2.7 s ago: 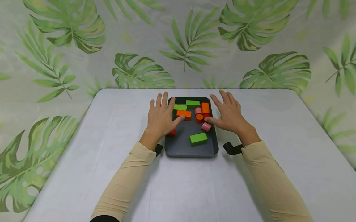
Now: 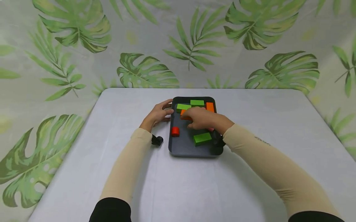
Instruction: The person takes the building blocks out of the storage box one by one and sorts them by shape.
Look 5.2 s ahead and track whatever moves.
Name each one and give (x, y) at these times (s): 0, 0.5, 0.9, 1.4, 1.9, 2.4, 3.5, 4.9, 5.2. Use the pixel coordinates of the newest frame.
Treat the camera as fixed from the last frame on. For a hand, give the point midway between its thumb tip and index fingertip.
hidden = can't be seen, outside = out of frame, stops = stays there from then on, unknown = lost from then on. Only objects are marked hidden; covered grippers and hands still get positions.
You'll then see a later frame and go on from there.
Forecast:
red cylinder block: (175, 131) (175, 131) (175, 133) (177, 134) (191, 115) (201, 108) (231, 101) (228, 104) (228, 104)
right hand: (186, 123) (177, 132) (178, 134) (178, 136) (188, 117) (202, 108) (231, 102) (229, 105) (229, 104)

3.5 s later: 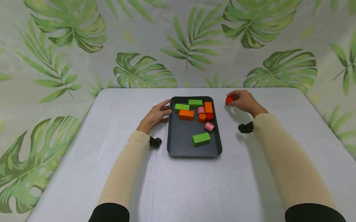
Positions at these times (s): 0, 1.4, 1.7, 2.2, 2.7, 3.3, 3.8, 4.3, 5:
orange cylinder block: (202, 118) (202, 118) (202, 118) (202, 118) (202, 118) (202, 118) (202, 118) (200, 116) (199, 111)
right hand: (229, 101) (228, 104) (227, 103) (231, 98) (217, 98) (203, 116) (203, 119) (200, 116) (200, 112)

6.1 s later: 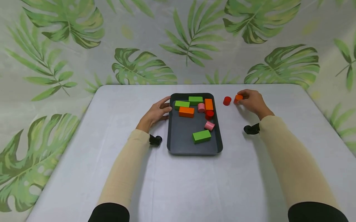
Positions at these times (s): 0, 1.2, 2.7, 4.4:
right hand: (239, 98) (234, 100) (242, 96) (209, 127)

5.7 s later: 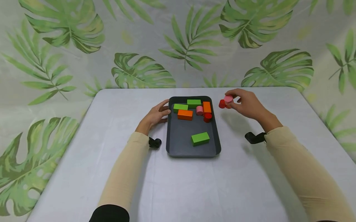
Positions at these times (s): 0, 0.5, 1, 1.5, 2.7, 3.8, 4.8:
pink cylinder block: (228, 100) (244, 92) (244, 99) (239, 103) stops
right hand: (228, 100) (243, 92) (243, 99) (239, 102) (236, 104) (236, 102) (211, 95)

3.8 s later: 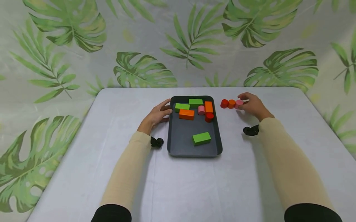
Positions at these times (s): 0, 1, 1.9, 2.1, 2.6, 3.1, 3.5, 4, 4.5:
pink cylinder block: (201, 110) (201, 110) (200, 110) (200, 110) (199, 113) (200, 113) (200, 110) (204, 106) (218, 99)
right hand: (238, 102) (213, 94) (201, 109) (202, 110) (203, 114) (202, 114) (201, 110) (205, 108) (219, 101)

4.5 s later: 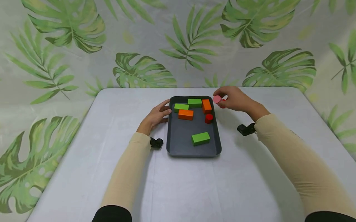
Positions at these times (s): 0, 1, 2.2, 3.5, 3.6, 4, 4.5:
pink cylinder block: (217, 99) (256, 99) (246, 104) stops
right hand: (218, 101) (254, 99) (245, 103) (244, 103) (244, 104) (248, 99) (243, 86)

